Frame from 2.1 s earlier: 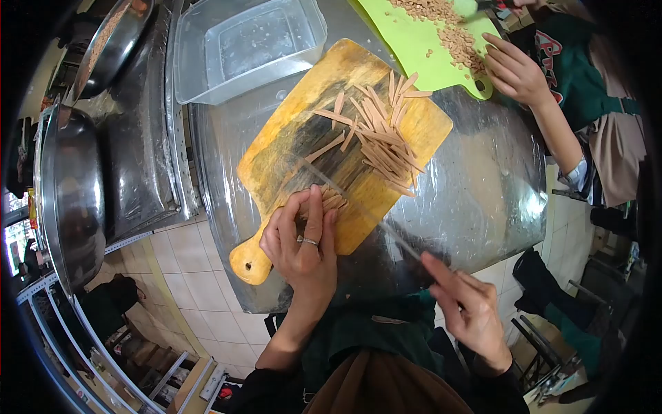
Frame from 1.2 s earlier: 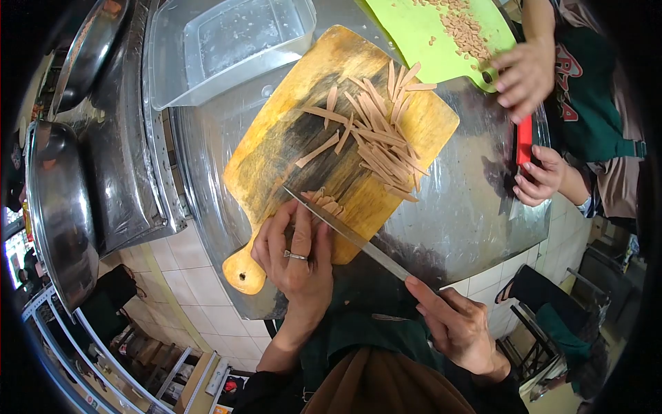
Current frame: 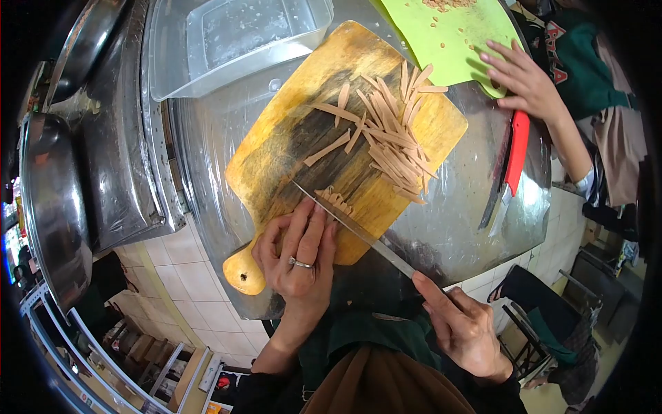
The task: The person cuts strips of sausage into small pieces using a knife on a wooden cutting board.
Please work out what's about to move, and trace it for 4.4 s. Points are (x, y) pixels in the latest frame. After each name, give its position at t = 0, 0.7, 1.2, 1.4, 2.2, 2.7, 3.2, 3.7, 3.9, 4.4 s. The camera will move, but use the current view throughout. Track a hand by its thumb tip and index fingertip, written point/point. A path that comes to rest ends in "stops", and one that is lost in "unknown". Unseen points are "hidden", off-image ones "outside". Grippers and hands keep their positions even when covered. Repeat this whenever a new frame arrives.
long kitchen knife with black handle: (376, 245) (376, 243) (376, 243) (366, 234) (356, 214) (362, 224) (359, 238) (349, 231) (334, 211) (346, 211)
right hand: (432, 314)/(417, 274) (431, 312)/(417, 273) (432, 313)/(414, 269) (427, 302)/(407, 258) (416, 275)/(400, 234) (418, 293)/(405, 252) (415, 307)/(400, 266) (408, 302)/(390, 253) (395, 278)/(377, 229) (404, 275)/(394, 229)

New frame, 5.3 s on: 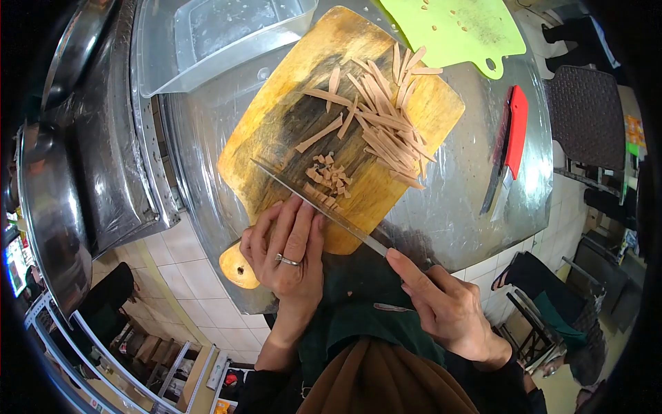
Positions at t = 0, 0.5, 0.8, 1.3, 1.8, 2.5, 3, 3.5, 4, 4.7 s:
long kitchen knife with black handle: (346, 226) (332, 212) (328, 196) (343, 225) (330, 216) (338, 222) (339, 231) (335, 229) (324, 203) (336, 230)
left hand: (317, 218)/(305, 203) (313, 218)/(307, 202) (317, 214)/(306, 197) (317, 214)/(304, 207) (317, 215)/(305, 208) (319, 217)/(301, 209) (318, 223)/(299, 212) (313, 222)/(301, 211) (313, 219)/(299, 207) (311, 225)/(297, 214)
right hand: (410, 296)/(389, 252) (399, 283)/(373, 235) (392, 259)/(375, 209) (406, 290)/(390, 247) (395, 288)/(372, 239) (400, 289)/(387, 247) (401, 302)/(385, 255) (400, 299)/(378, 253) (385, 264)/(368, 215) (403, 293)/(381, 254)

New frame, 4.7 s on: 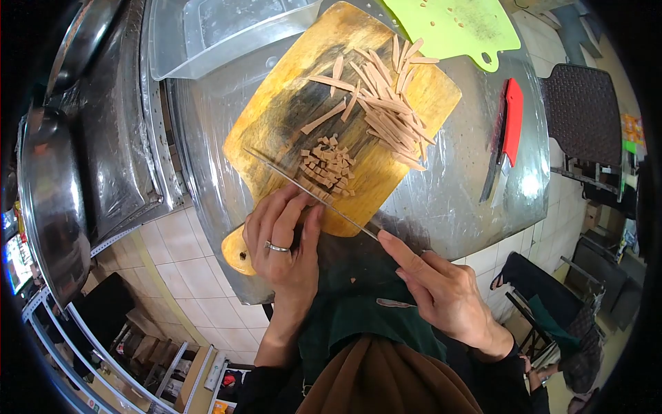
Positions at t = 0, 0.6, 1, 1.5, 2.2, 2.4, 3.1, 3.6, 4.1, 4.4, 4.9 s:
long kitchen knife with black handle: (339, 212) (322, 189) (334, 196) (351, 197) (358, 214) (358, 213) (347, 222) (326, 196) (347, 217) (348, 229) (344, 235)
left hand: (315, 208)/(301, 195) (314, 205)/(302, 193) (309, 213)/(294, 198) (306, 198)/(300, 185) (309, 210)/(299, 201) (310, 210)/(298, 201) (309, 209)/(297, 200) (309, 211)/(297, 199) (302, 218)/(291, 207) (302, 220)/(293, 213) (295, 222)/(288, 214)
right hand: (407, 277)/(385, 234) (388, 252)/(366, 201) (410, 260)/(387, 219) (416, 267)/(401, 223) (414, 276)/(399, 235) (417, 279)/(401, 239) (410, 283)/(389, 243) (389, 254)/(370, 206) (408, 280)/(395, 238) (405, 287)/(390, 250) (400, 291)/(380, 257)

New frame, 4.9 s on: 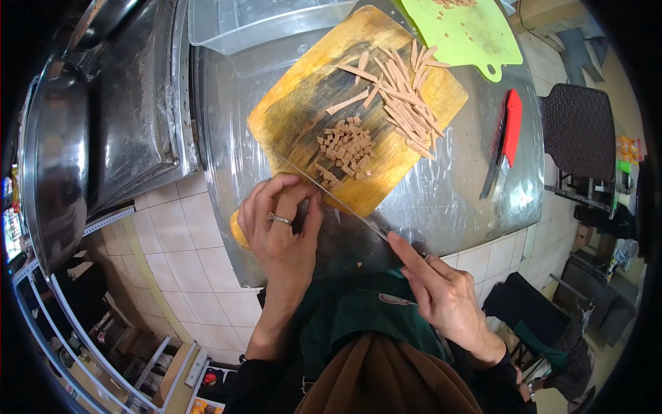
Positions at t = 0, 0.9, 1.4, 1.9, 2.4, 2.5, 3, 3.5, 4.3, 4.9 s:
long kitchen knife with black handle: (357, 214) (352, 217) (331, 206) (389, 183) (391, 194) (391, 196) (397, 201) (370, 230) (369, 217) (374, 229)
bunch of sausage strips: (321, 182) (312, 192) (309, 190) (340, 167) (353, 153) stops
left hand: (310, 200)/(305, 189) (305, 206)/(296, 191) (304, 203)/(297, 192) (327, 186)/(322, 173) (330, 188)/(329, 176) (329, 186)/(328, 176) (319, 195)/(319, 183) (299, 196)/(291, 189) (354, 107)/(365, 64) (355, 79)/(336, 70)
right hand: (408, 274)/(393, 234) (404, 278)/(391, 237) (385, 267)/(371, 220) (432, 251)/(425, 210) (435, 261)/(429, 221) (435, 264)/(430, 223) (438, 266)/(435, 229) (428, 283)/(416, 252) (421, 268)/(413, 234) (419, 275)/(412, 245)

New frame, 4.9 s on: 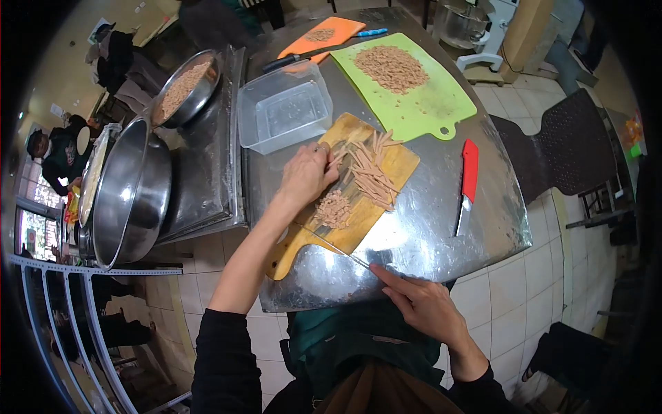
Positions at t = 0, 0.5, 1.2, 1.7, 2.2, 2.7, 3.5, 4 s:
long kitchen knife with black handle: (346, 255) (340, 256) (341, 245) (342, 244) (341, 244) (344, 233) (351, 221) (350, 220)
bunch of sausage strips: (369, 178) (369, 178) (369, 178) (374, 180) (371, 174) (336, 159) (314, 224) (314, 227)
left hand: (337, 166)/(326, 161) (333, 165)/(324, 159) (351, 178)/(340, 163) (364, 195)/(379, 170) (368, 178)/(370, 164) (340, 170)/(336, 156) (319, 238)/(308, 218) (311, 219)/(312, 210)
right hand: (389, 293)/(375, 265) (388, 289)/(372, 264) (380, 280)/(366, 252) (380, 281)/(367, 251) (379, 281)/(367, 250) (383, 264)/(368, 234) (385, 254)/(373, 227) (386, 254)/(375, 231)

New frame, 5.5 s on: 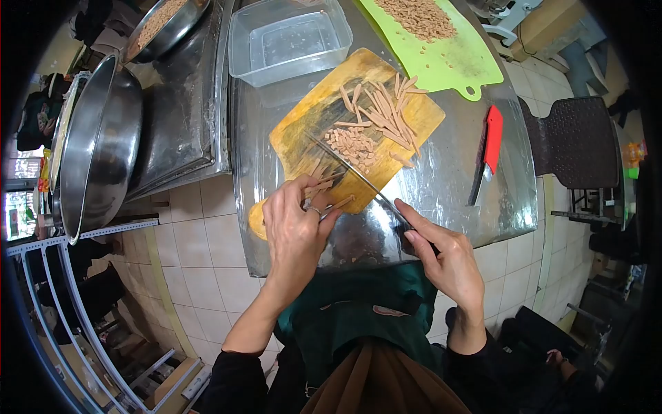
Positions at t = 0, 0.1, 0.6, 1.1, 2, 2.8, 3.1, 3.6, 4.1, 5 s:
long kitchen knife with black handle: (370, 185) (369, 186) (370, 188) (374, 187) (388, 213) (394, 200) (385, 202) (387, 201) (386, 197) (379, 201)
left hand: (332, 214)/(327, 200) (334, 215)/(329, 202) (298, 177)/(290, 169) (318, 184)/(313, 176) (307, 186)/(297, 160) (326, 196)/(311, 161) (312, 191)/(314, 171) (312, 189)/(302, 173) (315, 203)/(303, 171) (305, 185)/(303, 176)
right hand: (408, 237)/(400, 203) (408, 238)/(398, 204) (408, 239)/(399, 207) (411, 238)/(402, 205) (433, 257)/(422, 230) (429, 246)/(421, 216) (423, 253)/(416, 222) (426, 252)/(418, 222) (428, 245)/(418, 216) (418, 249)/(409, 218)

